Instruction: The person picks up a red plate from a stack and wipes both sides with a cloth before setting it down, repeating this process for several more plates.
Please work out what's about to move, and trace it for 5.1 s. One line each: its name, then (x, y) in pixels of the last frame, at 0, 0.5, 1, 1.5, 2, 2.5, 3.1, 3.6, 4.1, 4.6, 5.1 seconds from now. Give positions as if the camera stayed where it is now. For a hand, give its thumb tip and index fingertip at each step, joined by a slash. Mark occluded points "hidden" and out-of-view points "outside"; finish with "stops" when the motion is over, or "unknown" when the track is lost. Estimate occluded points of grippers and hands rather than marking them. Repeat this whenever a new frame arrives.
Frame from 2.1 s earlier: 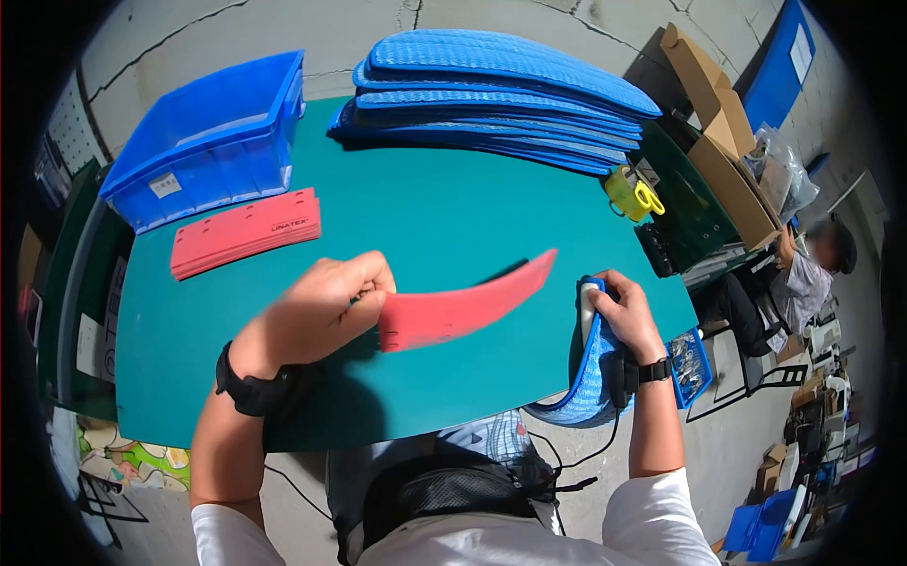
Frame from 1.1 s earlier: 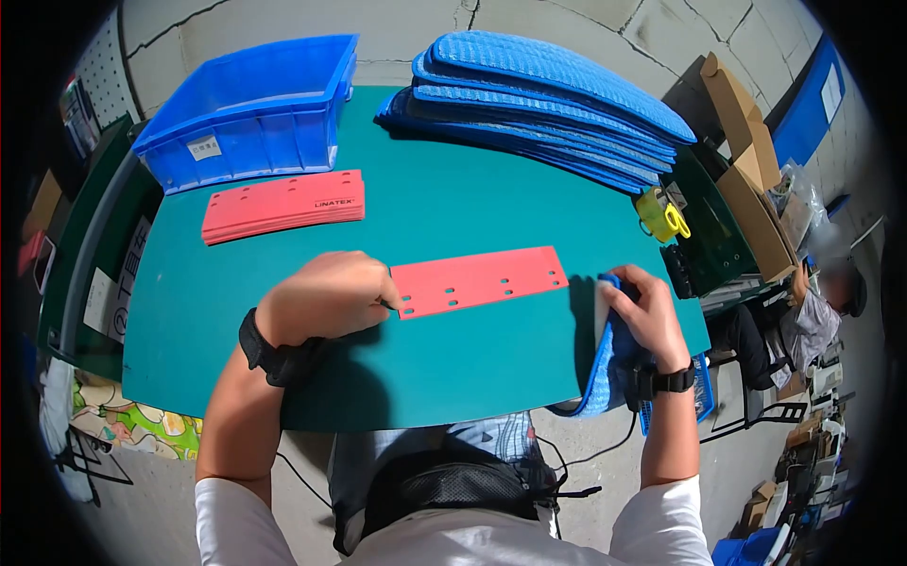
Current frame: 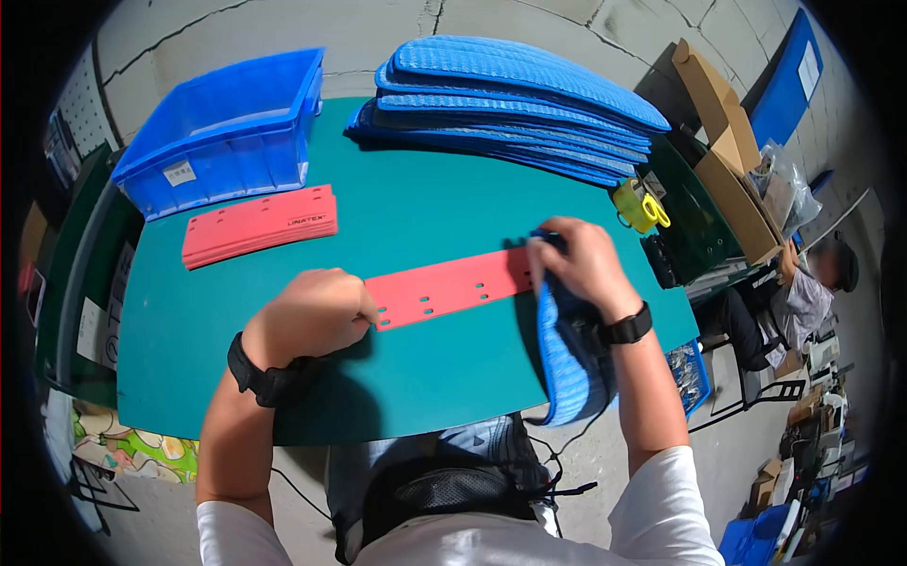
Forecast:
red perforated plate: (451, 287) (456, 280) (454, 285) (448, 286) (433, 289) (450, 285) (453, 286) (459, 285) (450, 314) (279, 194) (272, 213)
blue microfiber cloth pad: (567, 344) (493, 384) (575, 359) (556, 345) (504, 362) (578, 359) stops
left hand: (354, 322)/(376, 323) (350, 321)/(373, 323) (350, 320)/(368, 322) (358, 329)/(363, 325) (357, 326)/(348, 325) (360, 326)/(363, 320) (367, 328)/(380, 284) (371, 296)/(379, 277) (424, 339)/(445, 284) (246, 230)/(249, 170) (275, 248)/(276, 184)
right hand: (540, 244)/(545, 235) (429, 301)/(430, 282) (551, 264)/(554, 256) (532, 259)/(533, 247) (450, 282)/(450, 268) (557, 262)/(556, 260) stops

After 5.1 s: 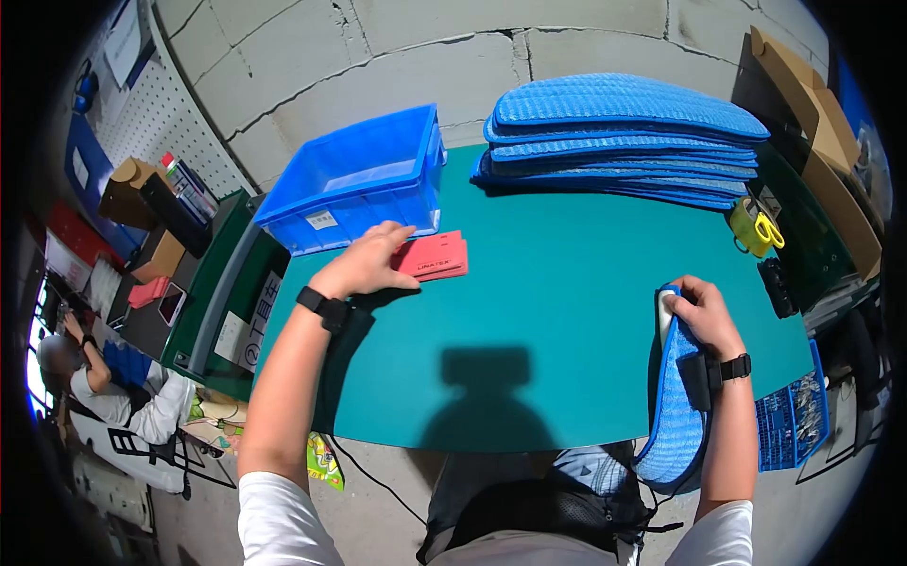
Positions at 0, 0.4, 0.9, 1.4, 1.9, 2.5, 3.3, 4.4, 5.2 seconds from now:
red perforated plate: (407, 256) (414, 254) (415, 256) (422, 251) (558, 246) (558, 258) (557, 255) (621, 246) (634, 245)
stack of red plates: (405, 263) (405, 262) (403, 264) (406, 260) (542, 253) (543, 264) (547, 261) (617, 253) (633, 252)
left hand: (411, 285)/(409, 232) (445, 275)/(443, 233) (451, 285)/(457, 227) (454, 273)/(458, 224) (591, 275)/(600, 217) (484, 299)/(496, 222) (481, 285)/(497, 231) (550, 280)/(557, 219) (571, 278)/(572, 223)

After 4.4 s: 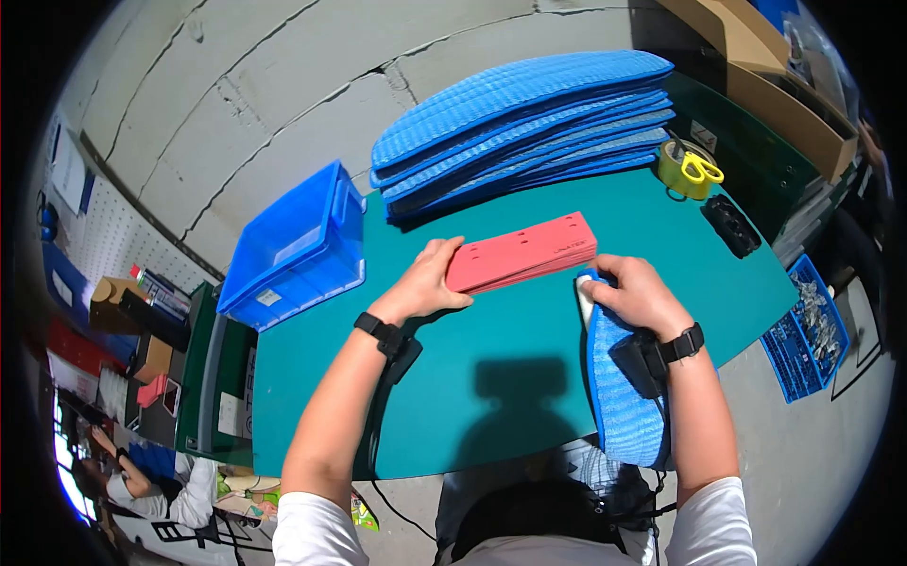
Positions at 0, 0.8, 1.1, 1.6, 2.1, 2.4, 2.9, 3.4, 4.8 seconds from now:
left hand: (465, 300)/(458, 239) (484, 292)/(475, 238) (475, 300)/(453, 235) (478, 294)/(460, 246) (480, 291)/(463, 249) (480, 290)/(465, 249) (486, 288)/(472, 243) (492, 292)/(478, 238) (510, 284)/(496, 233)

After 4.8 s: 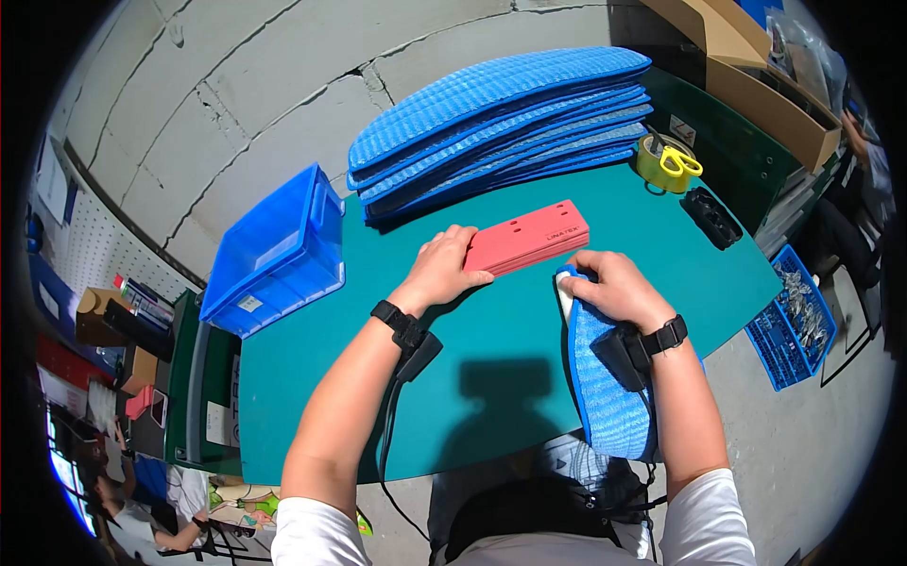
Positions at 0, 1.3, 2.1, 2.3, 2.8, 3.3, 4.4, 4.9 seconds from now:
left hand: (490, 282)/(474, 232) (458, 278)/(443, 253) (458, 279)/(440, 242) (456, 276)/(439, 237) stops

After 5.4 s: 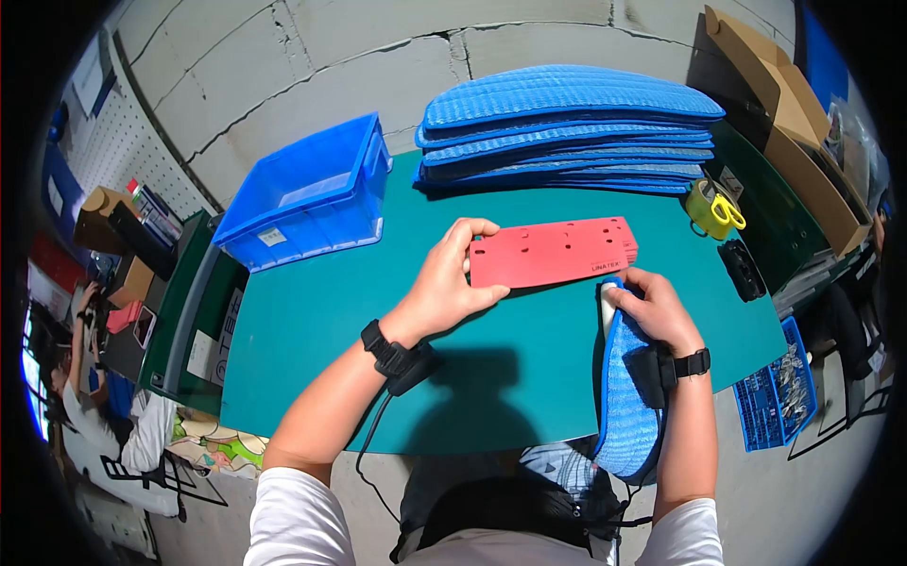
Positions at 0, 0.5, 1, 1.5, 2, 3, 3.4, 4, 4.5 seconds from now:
red perforated plate: (548, 253) (514, 318) (509, 315) stops
blue microfiber cloth pad: (628, 383) (629, 388) (632, 389) (633, 388) (494, 387) (515, 383) (508, 390) (532, 378) (500, 397)
left hand: (505, 290)/(494, 232) (452, 351)/(449, 301) (423, 342)/(425, 298) (409, 344)/(417, 332) (409, 352)/(422, 340) (406, 351)/(421, 341) (401, 348)/(418, 344) stops
right hand: (609, 289)/(611, 288) (612, 286)/(613, 286) (609, 290)/(612, 290) (607, 291)/(610, 292) (443, 313)/(449, 302) (465, 304)/(475, 294) (453, 320)/(463, 305) (482, 302)/(491, 288) (434, 338)/(447, 314)

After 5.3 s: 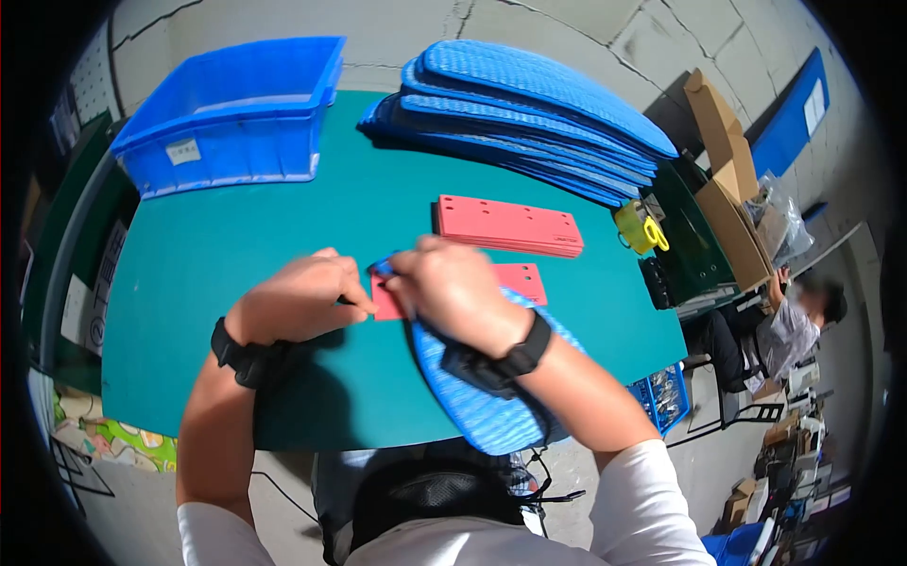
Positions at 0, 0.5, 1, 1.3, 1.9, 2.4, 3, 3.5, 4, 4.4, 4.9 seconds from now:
red perforated plate: (461, 291) (458, 289) (465, 289) (459, 289) (463, 289) (464, 289) (460, 287) (464, 288) (463, 288) (465, 288) (479, 340)
blue microfiber cloth pad: (471, 372) (566, 369) (473, 381) (548, 365) (511, 376) (574, 364) (564, 371) (495, 373) (583, 376) stops
left hand: (357, 319)/(368, 315) (355, 323)/(371, 314) (353, 322)/(369, 317) (354, 321)/(367, 317) (354, 322)/(366, 317) (358, 319)/(370, 316) (355, 319)/(367, 317) (358, 318)/(369, 317) (358, 323)/(374, 308) (376, 313)/(389, 262) (381, 367)/(404, 338)
right hand: (402, 284)/(405, 274) (536, 266)/(542, 267) (397, 303)/(402, 290) (512, 278)/(517, 274) (466, 285)/(477, 283) (558, 279)/(563, 273) (538, 292)/(545, 290) (433, 287)/(442, 279) (562, 275)/(567, 268) (572, 279)/(575, 274) (575, 280)/(572, 276)

